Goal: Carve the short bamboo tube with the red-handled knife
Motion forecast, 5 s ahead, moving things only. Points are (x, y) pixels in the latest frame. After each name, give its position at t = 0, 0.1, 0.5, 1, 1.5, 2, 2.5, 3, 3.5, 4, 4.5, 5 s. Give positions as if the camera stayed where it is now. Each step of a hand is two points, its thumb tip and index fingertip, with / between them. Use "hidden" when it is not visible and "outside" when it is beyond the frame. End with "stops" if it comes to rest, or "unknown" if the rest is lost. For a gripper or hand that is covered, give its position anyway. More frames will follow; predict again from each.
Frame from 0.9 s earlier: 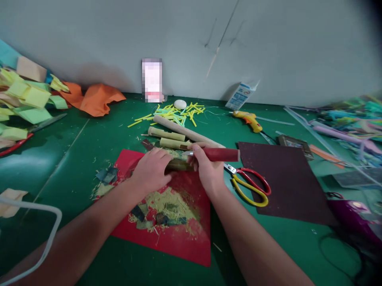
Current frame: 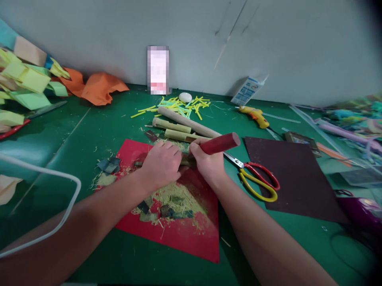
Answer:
red-handled carving knife: (215, 146) (215, 145) (206, 142) (208, 141) (207, 141) (216, 144) (217, 147) (193, 159) (220, 147) (219, 155) (234, 154) (227, 159)
left hand: (183, 165)/(176, 160) (185, 165)/(177, 159) (188, 166)/(181, 158) (188, 166)/(179, 159) (187, 166)/(179, 158) (185, 167)/(179, 158) (185, 168)/(179, 158) (188, 166)/(178, 161) (185, 167)/(178, 159) (185, 167)/(180, 157) (183, 161)/(192, 144) (179, 158)/(197, 139)
right hand: (192, 146)/(193, 153) (190, 146)/(192, 153) (187, 146)/(192, 154) (187, 147)/(193, 154) (188, 148)/(192, 155) (190, 149)/(192, 157) (190, 148)/(193, 154) (180, 159)/(185, 162) (199, 145)/(194, 155) (190, 152)/(192, 157) (201, 145)/(199, 152) (194, 153)/(194, 158)

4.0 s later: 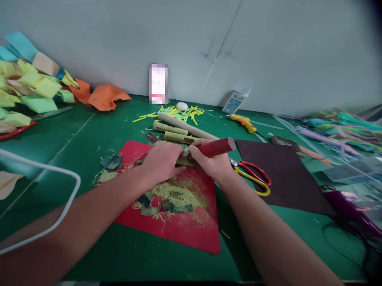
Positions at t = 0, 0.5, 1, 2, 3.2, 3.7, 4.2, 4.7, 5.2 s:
red-handled carving knife: (213, 149) (226, 147) (220, 151) (213, 149) (211, 143) (200, 134) (195, 140) (201, 138) (207, 136)
left hand: (183, 164)/(178, 156) (182, 159)/(189, 143) (177, 156)/(193, 137) (180, 161)/(193, 139) (182, 161)/(178, 159) (182, 163)/(181, 159) stops
right hand: (188, 147)/(190, 153) (198, 140)/(195, 147) (192, 147)/(192, 152) (188, 153)/(190, 154) (190, 143)/(195, 151) (185, 141)/(191, 148) (182, 144)/(188, 151) unknown

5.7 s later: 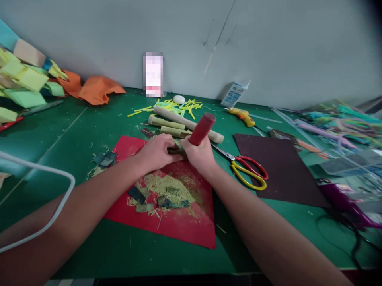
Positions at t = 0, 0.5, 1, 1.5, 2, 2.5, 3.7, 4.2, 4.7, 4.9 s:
red-handled carving knife: (200, 133) (205, 130) (203, 133) (204, 130) (207, 130) (200, 130) (204, 131) (206, 130) (202, 130) (208, 130)

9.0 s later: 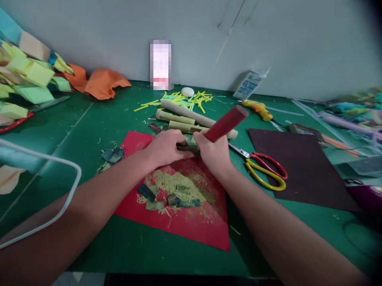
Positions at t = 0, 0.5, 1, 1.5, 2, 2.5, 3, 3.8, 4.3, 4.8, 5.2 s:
red-handled carving knife: (222, 127) (214, 130) (221, 128) (217, 128) (227, 125) (224, 128) stops
small dark reddish-brown strip: (155, 128) (155, 128) (155, 128) (155, 128) (155, 128) (155, 128) (155, 128) (153, 127) (155, 121) (152, 120) (136, 110)
left hand: (192, 154)/(185, 151) (193, 155)/(186, 152) (192, 155)/(185, 152) (193, 156)/(187, 151) (192, 147)/(183, 148) (161, 135)/(156, 133) (148, 126)/(153, 121) (149, 129)/(148, 125) (151, 123)/(149, 123) (146, 120)/(145, 121) (139, 113)/(136, 114)

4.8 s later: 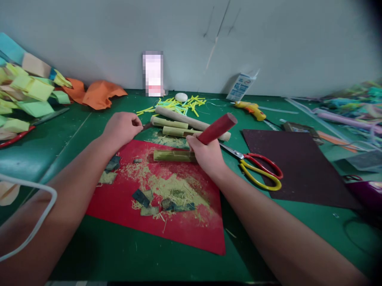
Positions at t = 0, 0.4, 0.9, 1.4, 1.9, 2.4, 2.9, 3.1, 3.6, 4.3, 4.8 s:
red-handled carving knife: (213, 132) (213, 132) (212, 132) (211, 132) (206, 130) (202, 135) (204, 131) (205, 130) (209, 131) (215, 133) (219, 135)
short green bamboo tube: (175, 156) (175, 156) (175, 156) (182, 158) (183, 160) (180, 159) (180, 159) (180, 158) (181, 159) (184, 159) (184, 159)
small dark reddish-brown strip: (146, 126) (131, 117) (137, 117) hidden hidden hidden hidden hidden hidden hidden hidden
left hand: (141, 127)/(140, 128) (134, 120)/(131, 121) (145, 118)/(144, 117) (183, 163)/(182, 156) stops
right hand: (189, 138)/(198, 147) (189, 138)/(197, 146) (188, 138)/(196, 146) (187, 138)/(195, 148) (185, 140)/(193, 147) (184, 143)/(192, 150) (186, 143)/(194, 149) (186, 142)/(192, 147) (186, 138)/(193, 149) (194, 140)/(194, 146) (198, 137)/(199, 144)

